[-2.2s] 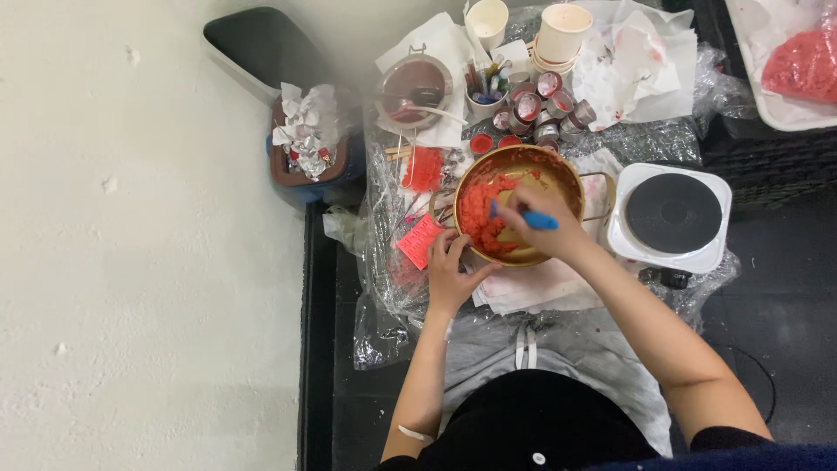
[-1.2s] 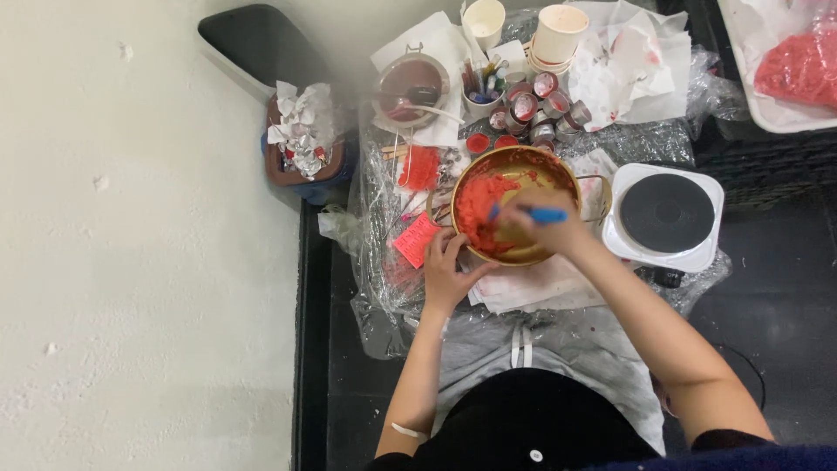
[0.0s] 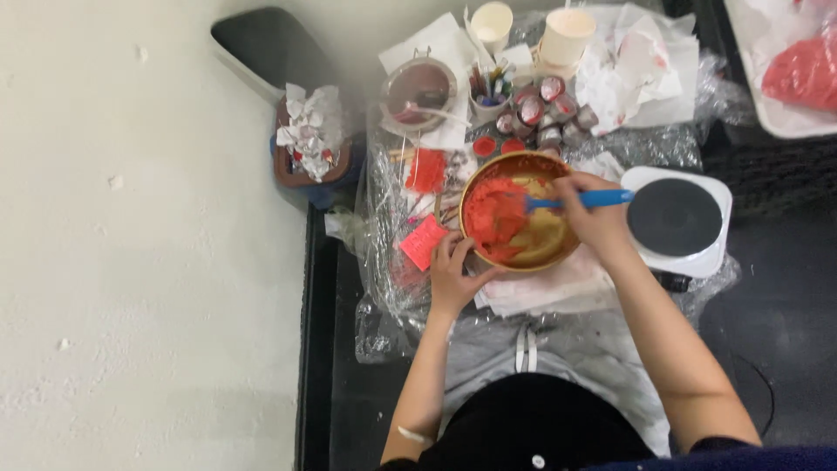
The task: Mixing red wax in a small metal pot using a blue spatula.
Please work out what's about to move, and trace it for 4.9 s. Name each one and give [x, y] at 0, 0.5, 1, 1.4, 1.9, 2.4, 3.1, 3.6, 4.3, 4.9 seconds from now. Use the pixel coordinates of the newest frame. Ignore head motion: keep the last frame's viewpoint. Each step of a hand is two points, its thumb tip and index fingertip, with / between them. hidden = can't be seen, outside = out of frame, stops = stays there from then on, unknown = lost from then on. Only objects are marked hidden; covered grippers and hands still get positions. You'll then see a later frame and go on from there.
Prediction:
blue spatula: [570, 201] [538, 210] [550, 228] [583, 243] [567, 213] [607, 225] [526, 269] [569, 270] [514, 262] [550, 212]
right hand: [554, 194]/[552, 201] [521, 212]/[520, 212] [535, 218]/[535, 222] [556, 230]/[557, 238] [567, 205]/[552, 210] [620, 225]/[600, 220] [514, 270]/[512, 261] [559, 264]/[554, 273] [502, 274]/[500, 248] [548, 203]/[542, 199]

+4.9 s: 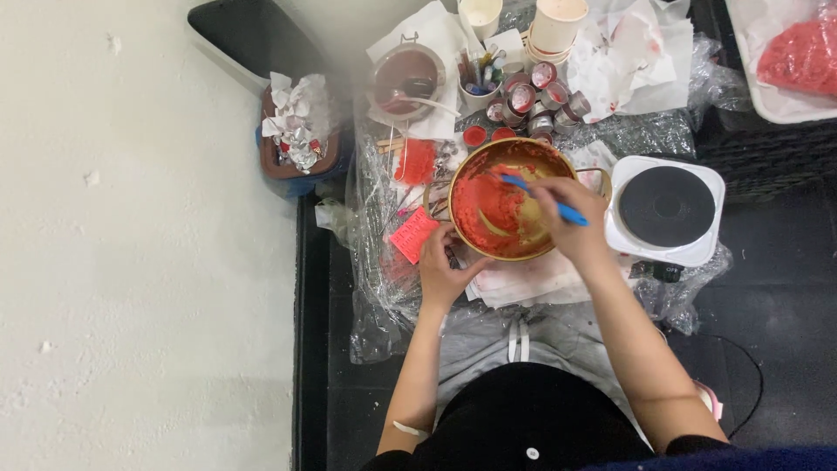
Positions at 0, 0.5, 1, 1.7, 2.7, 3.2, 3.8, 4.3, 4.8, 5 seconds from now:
blue spatula: [543, 198] [515, 228] [590, 222] [524, 212] [536, 256] stops
pink square silicone mold: [415, 235] [415, 235] [415, 235] [415, 235] [411, 236] [513, 223] [531, 212] [521, 225] [504, 245] [506, 243]
left hand: [491, 260]/[455, 227] [473, 246]/[439, 214] [488, 258]/[452, 220] [487, 261]/[455, 230] [408, 239]/[395, 239] [474, 235]/[477, 218] [483, 233]/[480, 221] [529, 259]/[509, 223] [503, 250]/[488, 228] [502, 247]/[491, 239]
right hand: [541, 189]/[534, 184] [510, 214]/[507, 229] [597, 200]/[581, 220] [535, 191]/[514, 209] [571, 250]/[560, 229] [550, 224]/[542, 210] [563, 225]/[560, 214] [530, 254]/[535, 243] [536, 254]/[542, 249] [543, 245]/[543, 239]

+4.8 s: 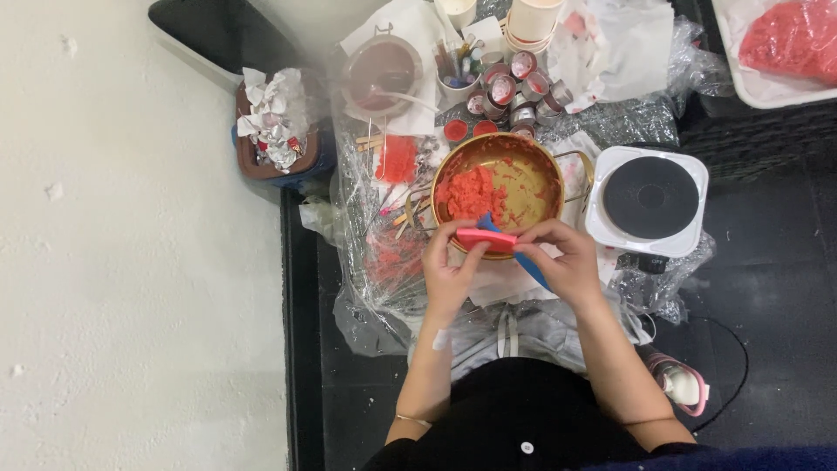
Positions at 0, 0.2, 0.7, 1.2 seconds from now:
left hand: [486, 244]/[470, 222] [484, 242]/[473, 234] [482, 241]/[479, 231] [490, 244]/[485, 235]
right hand: [520, 246]/[525, 242] [526, 238]/[526, 232] [529, 218]/[535, 208] [500, 247]/[495, 232]

